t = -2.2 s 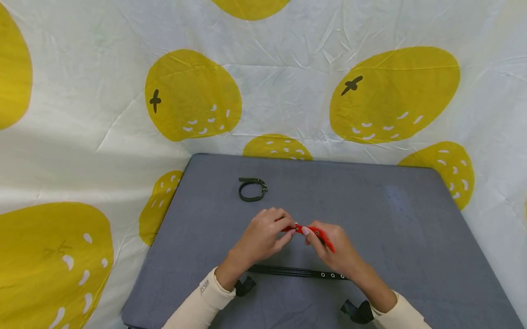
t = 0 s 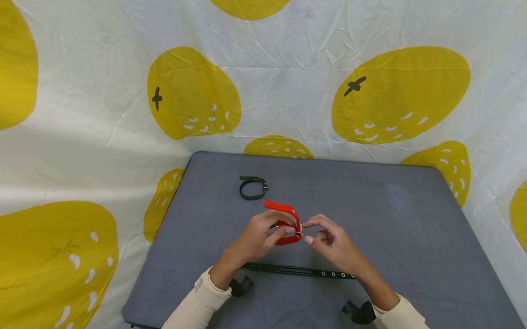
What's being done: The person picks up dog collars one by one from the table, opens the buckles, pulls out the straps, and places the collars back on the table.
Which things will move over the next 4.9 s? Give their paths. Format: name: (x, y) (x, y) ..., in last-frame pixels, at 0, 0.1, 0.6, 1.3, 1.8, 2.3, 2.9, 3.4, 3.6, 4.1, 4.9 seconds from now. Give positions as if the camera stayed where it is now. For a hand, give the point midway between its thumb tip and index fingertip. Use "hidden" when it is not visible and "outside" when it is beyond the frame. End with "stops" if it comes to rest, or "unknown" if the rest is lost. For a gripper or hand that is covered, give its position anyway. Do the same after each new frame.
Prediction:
red dog collar: (290, 226) (289, 225) (289, 233) (288, 234) (286, 234) (288, 236) stops
left hand: (299, 232) (299, 230) (306, 240) (307, 243) (306, 246) (307, 248) (307, 248) (308, 251) (305, 248) (303, 248) (300, 244)
right hand: (309, 235) (309, 236) (312, 244) (315, 247) (307, 243) (314, 247) (307, 247) (313, 251) (315, 250) (308, 248) (314, 244)

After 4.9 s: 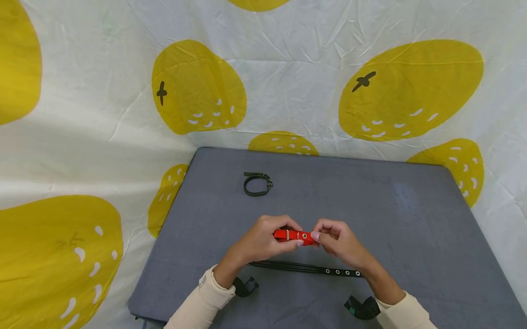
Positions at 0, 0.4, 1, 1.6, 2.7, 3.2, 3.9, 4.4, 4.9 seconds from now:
red dog collar: (296, 236) (296, 236) (298, 236) (297, 236) (299, 233) (300, 233) (301, 227) (306, 219) (303, 226)
left hand: (306, 241) (308, 243) (304, 242) (301, 242) (304, 239) (303, 238) (296, 234) (285, 222) (268, 206)
right hand: (320, 241) (315, 244) (326, 243) (312, 242) (319, 239) (322, 239) (330, 231) (337, 224) (343, 210)

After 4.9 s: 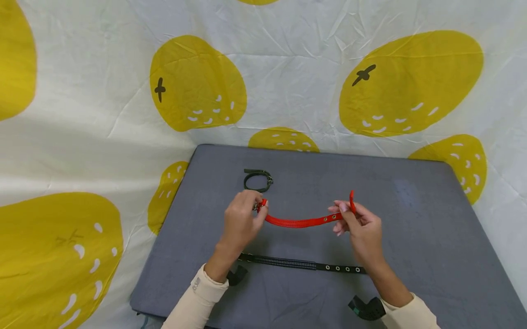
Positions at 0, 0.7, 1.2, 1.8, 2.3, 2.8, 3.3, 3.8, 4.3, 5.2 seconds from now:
red dog collar: (303, 223) (305, 224) (307, 229) (311, 239) (308, 240) stops
left hand: (268, 203) (242, 204) (243, 215) (247, 228) (244, 230) (242, 232) (242, 228) (249, 189) (260, 173) (256, 179)
right hand: (343, 207) (361, 213) (367, 225) (375, 238) (377, 249) (380, 251) (379, 238) (339, 196) (284, 178) (274, 181)

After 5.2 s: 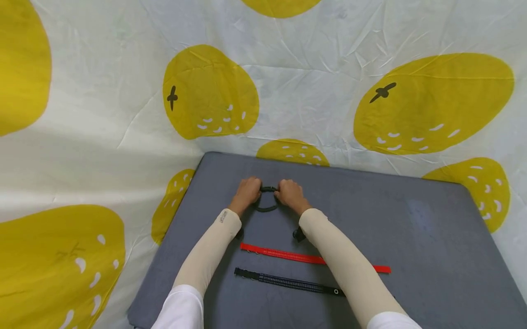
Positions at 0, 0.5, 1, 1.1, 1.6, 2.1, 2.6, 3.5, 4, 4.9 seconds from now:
olive green dog collar: (267, 197) (274, 200) (283, 204) (285, 206) (295, 223) (303, 235) (308, 246) (312, 249) (312, 253) (309, 254)
left hand: (264, 191) (272, 194) (283, 197) (285, 198) (295, 215) (311, 235) (318, 248) (319, 252) (322, 257) (321, 260)
right hand: (282, 194) (288, 194) (299, 198) (301, 199) (313, 218) (318, 239) (322, 252) (330, 255) (336, 260) (333, 263)

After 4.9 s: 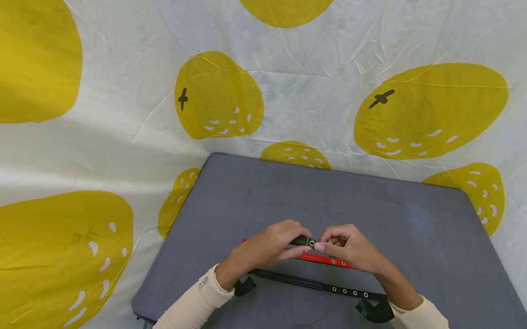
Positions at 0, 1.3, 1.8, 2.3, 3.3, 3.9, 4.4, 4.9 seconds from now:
olive green dog collar: (306, 242) (302, 238) (302, 236) (301, 234) (305, 232) stops
left hand: (316, 248) (312, 244) (310, 241) (309, 240) (311, 236) stops
right hand: (328, 251) (324, 248) (333, 245) (331, 243) (335, 233) (334, 232) (336, 230) (326, 231)

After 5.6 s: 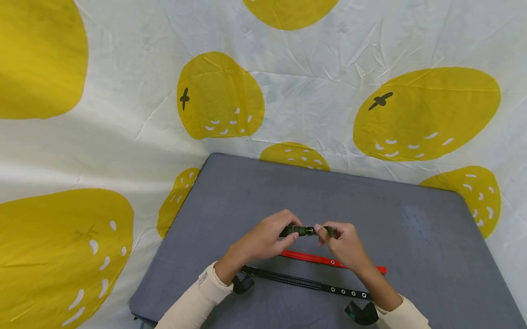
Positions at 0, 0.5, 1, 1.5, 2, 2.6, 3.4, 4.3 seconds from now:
right hand: (323, 237) (316, 239) (313, 242) (314, 244) (320, 245) (318, 247) (322, 234) (320, 245)

